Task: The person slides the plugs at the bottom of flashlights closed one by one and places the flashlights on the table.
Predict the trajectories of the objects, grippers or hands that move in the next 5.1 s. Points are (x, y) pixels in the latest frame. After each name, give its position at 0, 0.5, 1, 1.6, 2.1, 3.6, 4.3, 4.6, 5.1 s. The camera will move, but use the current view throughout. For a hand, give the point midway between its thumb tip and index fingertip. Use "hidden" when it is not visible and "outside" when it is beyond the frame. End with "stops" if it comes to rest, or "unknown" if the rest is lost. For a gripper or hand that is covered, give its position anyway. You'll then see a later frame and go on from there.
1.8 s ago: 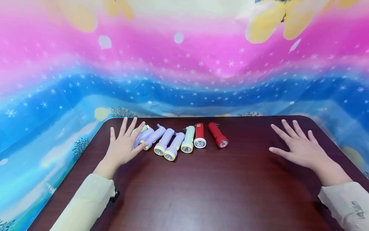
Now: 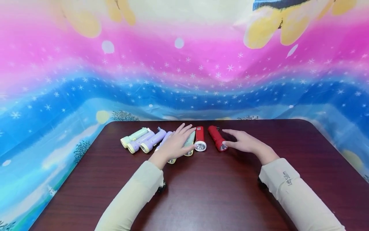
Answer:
all-red flashlight: (217, 139) (217, 139) (217, 138) (217, 138) (217, 139) (214, 131) (212, 130) (211, 131) (210, 136)
left hand: (198, 137) (206, 133) (209, 132) (211, 131) (211, 131) (211, 119) (211, 118) (210, 118) (210, 123)
right hand: (225, 136) (221, 135) (219, 135) (220, 136) (220, 137) (218, 131) (215, 130) (214, 132) (213, 134)

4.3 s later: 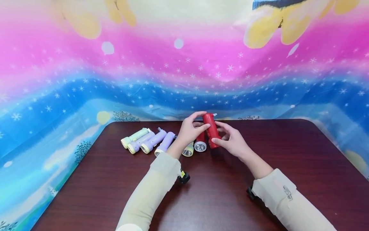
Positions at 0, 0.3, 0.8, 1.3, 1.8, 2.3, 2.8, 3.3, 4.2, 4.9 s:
all-red flashlight: (212, 130) (211, 131) (210, 137) (210, 139) (209, 139) (209, 140) stops
left hand: (211, 119) (210, 119) (210, 123) (210, 125) (212, 124) (212, 125) (213, 126) (213, 127) (210, 130) (210, 129)
right hand: (216, 131) (214, 132) (213, 134) (212, 135) (212, 135) (212, 136) (211, 137) stops

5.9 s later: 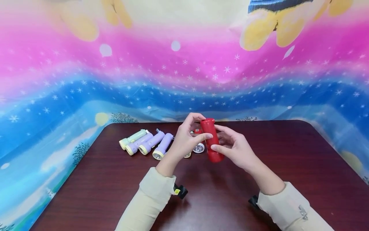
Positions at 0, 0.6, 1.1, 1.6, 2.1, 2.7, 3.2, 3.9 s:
all-red flashlight: (212, 140) (224, 139) (229, 139) (235, 142) (242, 148) (249, 155) (257, 158) (262, 162)
left hand: (210, 127) (222, 126) (226, 126) (235, 128) (243, 134) (248, 144) (255, 146) (260, 150)
right hand: (214, 136) (226, 135) (231, 136) (237, 139) (244, 145) (252, 152) (260, 155) (265, 158)

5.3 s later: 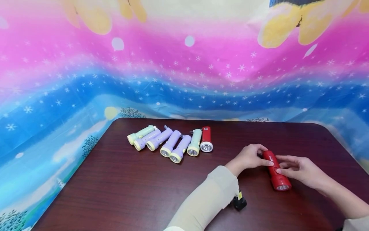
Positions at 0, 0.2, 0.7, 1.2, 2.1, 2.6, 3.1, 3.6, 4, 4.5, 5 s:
red flashlight with white rim: (206, 139) (206, 139) (206, 139) (206, 139) (206, 139) (206, 139) (206, 139) (207, 138) (209, 139) (211, 139) (217, 146)
left hand: (273, 158) (272, 158) (272, 158) (272, 158) (262, 152) (247, 144) (227, 132) (212, 130) (213, 132) (215, 133) (222, 140)

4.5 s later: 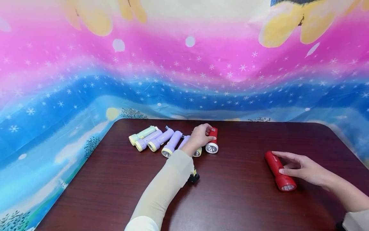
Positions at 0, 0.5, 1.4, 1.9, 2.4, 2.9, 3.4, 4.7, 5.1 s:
red flashlight with white rim: (212, 140) (219, 146) (220, 149) (218, 149) (217, 145) (214, 142) (208, 139) (204, 131) (206, 131)
left hand: (216, 133) (223, 140) (224, 146) (224, 146) (222, 140) (218, 138) (211, 134) (206, 124) (208, 123)
right hand: (279, 162) (279, 162) (280, 162) (279, 162) (279, 162) (279, 163) (279, 163) (281, 160) (278, 148)

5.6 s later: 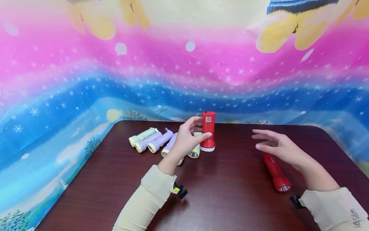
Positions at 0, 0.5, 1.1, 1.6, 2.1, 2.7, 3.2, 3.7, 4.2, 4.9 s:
red flashlight with white rim: (208, 132) (212, 133) (215, 133) (216, 134) (217, 135) (219, 135) (220, 136) stops
left hand: (210, 125) (213, 126) (216, 127) (219, 128) (220, 128) (221, 129) (222, 130) stops
right hand: (257, 139) (243, 131) (229, 121) (224, 118) (221, 119) (221, 121) (222, 123) stops

